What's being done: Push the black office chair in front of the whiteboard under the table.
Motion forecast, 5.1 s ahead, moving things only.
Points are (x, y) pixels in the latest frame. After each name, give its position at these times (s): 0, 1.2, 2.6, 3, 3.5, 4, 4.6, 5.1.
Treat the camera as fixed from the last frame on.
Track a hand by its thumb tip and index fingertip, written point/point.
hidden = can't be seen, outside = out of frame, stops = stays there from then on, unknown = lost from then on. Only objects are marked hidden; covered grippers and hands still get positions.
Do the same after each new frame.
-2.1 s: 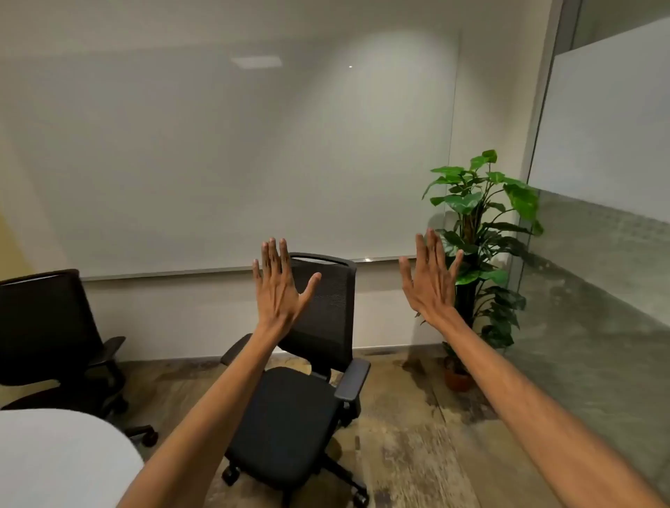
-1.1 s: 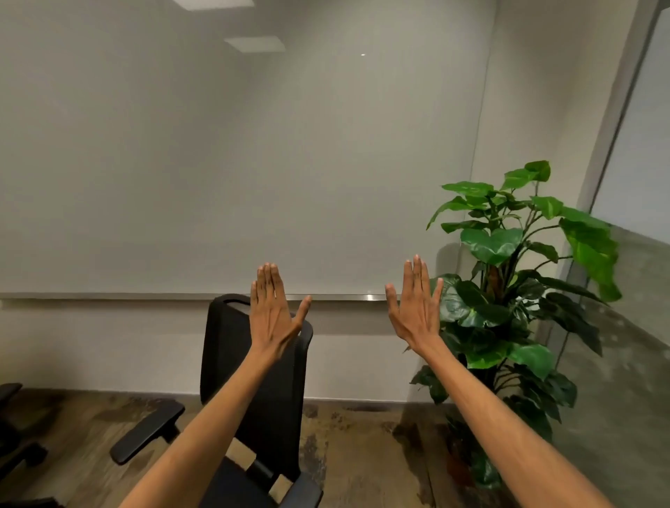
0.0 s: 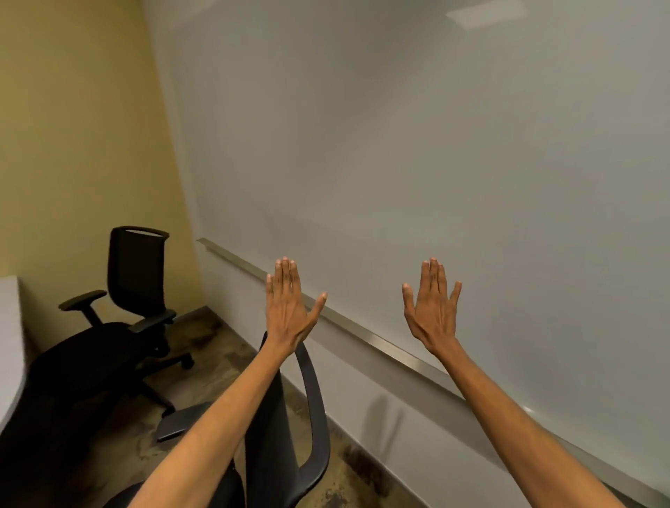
black mesh-back office chair: (267, 445) outside outside outside (62, 495) (48, 473) (62, 453) (38, 438)
left hand: (323, 295)/(288, 263) (332, 386)/(318, 394) (188, 451)/(173, 470) (118, 441)/(90, 471) (33, 433)/(20, 450) (3, 419)/outside (37, 400)/(28, 411) (12, 393)/(2, 405)
right hand: (408, 286)/(429, 265) (315, 374)/(296, 360) (184, 406)/(194, 406) (122, 405)/(145, 401) (68, 387)/(77, 387) (37, 372)/(47, 373) (56, 359)/(65, 361) (32, 353)/(42, 356)

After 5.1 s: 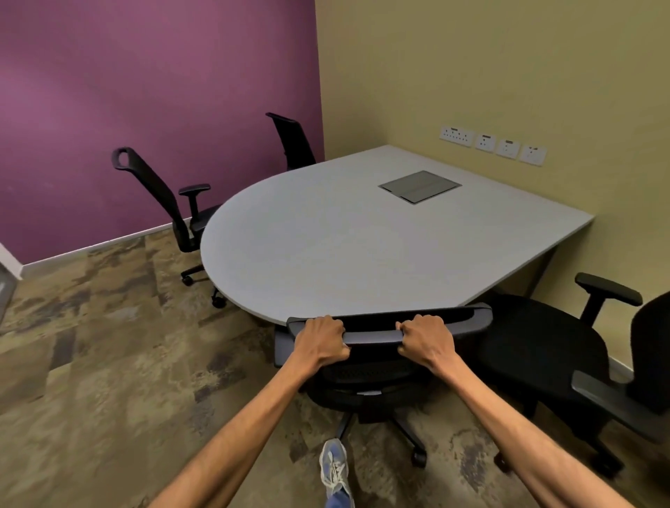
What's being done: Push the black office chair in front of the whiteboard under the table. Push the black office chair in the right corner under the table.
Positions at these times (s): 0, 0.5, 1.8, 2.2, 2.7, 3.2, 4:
black mesh-back office chair: (372, 372) (358, 345) (385, 343) stops
black mesh-back office chair: (591, 361) (591, 361) (591, 361) (591, 361) (591, 361) (591, 361) (623, 357)
left hand: (339, 346)/(331, 344) (322, 308)/(315, 306) (593, 311)/(568, 263) outside outside outside outside
right hand: (401, 330)/(409, 339) (379, 300)/(383, 304) outside outside outside outside outside

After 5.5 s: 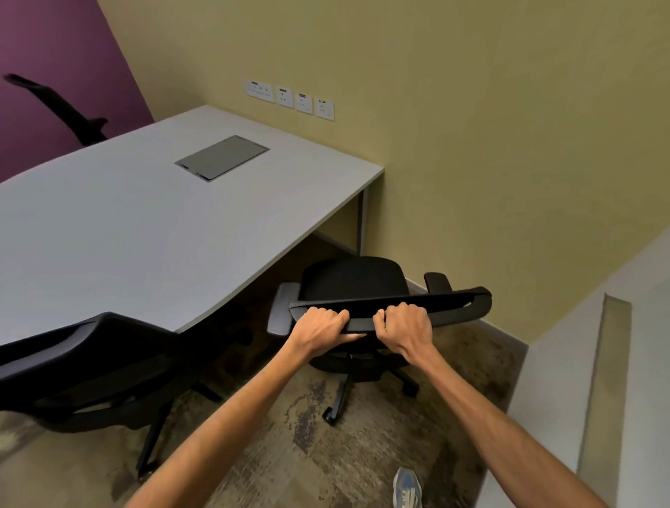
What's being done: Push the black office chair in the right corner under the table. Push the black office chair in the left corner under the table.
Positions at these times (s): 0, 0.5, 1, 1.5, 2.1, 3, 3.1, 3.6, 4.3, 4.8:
black mesh-back office chair: (366, 330) (350, 307) (338, 273) (340, 246) (336, 197) (355, 181) (355, 181) (355, 181) hidden hidden
left hand: (361, 331)/(337, 324) (342, 309)/(317, 307) (344, 258)/(318, 264) (345, 226)/(322, 237) (337, 190)/(320, 204) (266, 221)/(225, 226) (246, 246)/(199, 257) (83, 431)/outside outside unknown
right hand: (382, 308)/(395, 335) (359, 286)/(372, 308) (352, 238)/(365, 253) (346, 209)/(362, 217) (335, 177)/(350, 183) (266, 191)/(250, 177) (248, 205)/(227, 192) (91, 321)/(50, 299) outside outside

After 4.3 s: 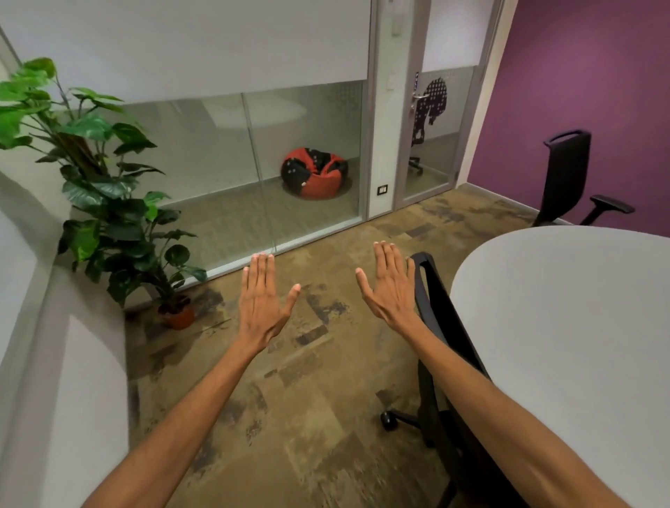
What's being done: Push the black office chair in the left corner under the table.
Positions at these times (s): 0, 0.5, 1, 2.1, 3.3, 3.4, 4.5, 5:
black mesh-back office chair: (571, 189) (571, 189) (571, 189) (571, 189) (571, 189) (571, 189) (562, 192) (582, 201)
left hand: (296, 285)/(268, 256) (305, 210)/(283, 193) (320, 163)/(308, 151) (421, 117)/(417, 109) (539, 109)/(548, 105) (546, 113)/(557, 109) (566, 137)/(568, 135) (600, 141)/(602, 143)
right hand: (360, 269)/(379, 244) (358, 200)/(373, 186) (359, 161)/(372, 153) (445, 118)/(458, 114) (548, 119)/(564, 119) (551, 123)/(567, 123) (560, 137)/(549, 138) (581, 138)/(571, 139)

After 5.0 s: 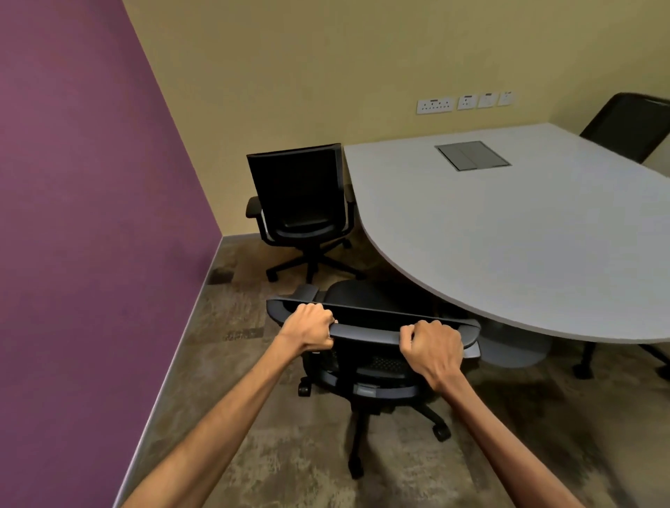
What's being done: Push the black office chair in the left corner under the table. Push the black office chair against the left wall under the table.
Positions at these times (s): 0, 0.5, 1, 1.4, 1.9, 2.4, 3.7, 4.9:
black mesh-back office chair: (368, 356) (361, 329) (358, 317) (364, 304) (367, 295) (366, 298) (394, 288) (379, 260)
black mesh-back office chair: (304, 209) (304, 209) (304, 209) (304, 209) (304, 209) (304, 209) (304, 209) (260, 159)
left hand: (331, 325)/(320, 326) (311, 278)/(306, 277) (297, 246)/(299, 243) (307, 229)/(311, 227) (319, 219)/(319, 219) (313, 227)/(317, 227) (352, 212)/(349, 211) (254, 142)/(245, 131)
right hand: (412, 327)/(423, 352) (374, 287)/(377, 306) (330, 267)/(322, 280) (333, 247)/(321, 254) (336, 231)/(324, 238) (340, 242)/(331, 255) (381, 221)/(372, 234) (288, 140)/(293, 133)

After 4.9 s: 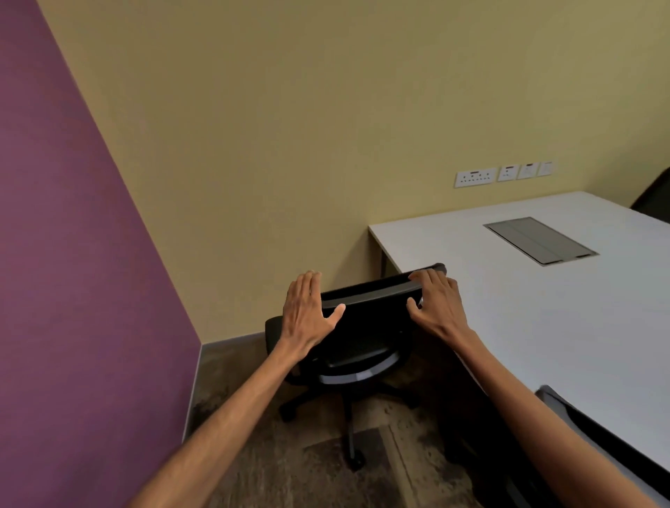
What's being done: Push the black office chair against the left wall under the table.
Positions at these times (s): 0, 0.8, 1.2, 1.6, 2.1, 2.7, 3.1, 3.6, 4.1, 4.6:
black mesh-back office chair: (356, 335) (351, 335) (349, 339) (349, 345) (355, 334) (363, 313) (367, 305) (373, 291) (386, 284) (391, 283)
left hand: (342, 304)/(314, 276) (343, 302)/(332, 305) (323, 305)/(317, 307) (310, 305)/(306, 304) (311, 282)/(306, 283) (321, 250)/(316, 249) (332, 237)/(331, 236) (343, 221)/(343, 221) (356, 217)/(354, 217) (362, 216)/(361, 218)
right hand: (412, 298)/(413, 280) (397, 292)/(398, 292) (384, 297)/(387, 297) (350, 310)/(359, 309) (337, 291)/(346, 295) (338, 258)/(339, 262) (338, 244)/(332, 245) (344, 229)/(341, 232) (360, 226)/(358, 227) (369, 225)/(368, 227)

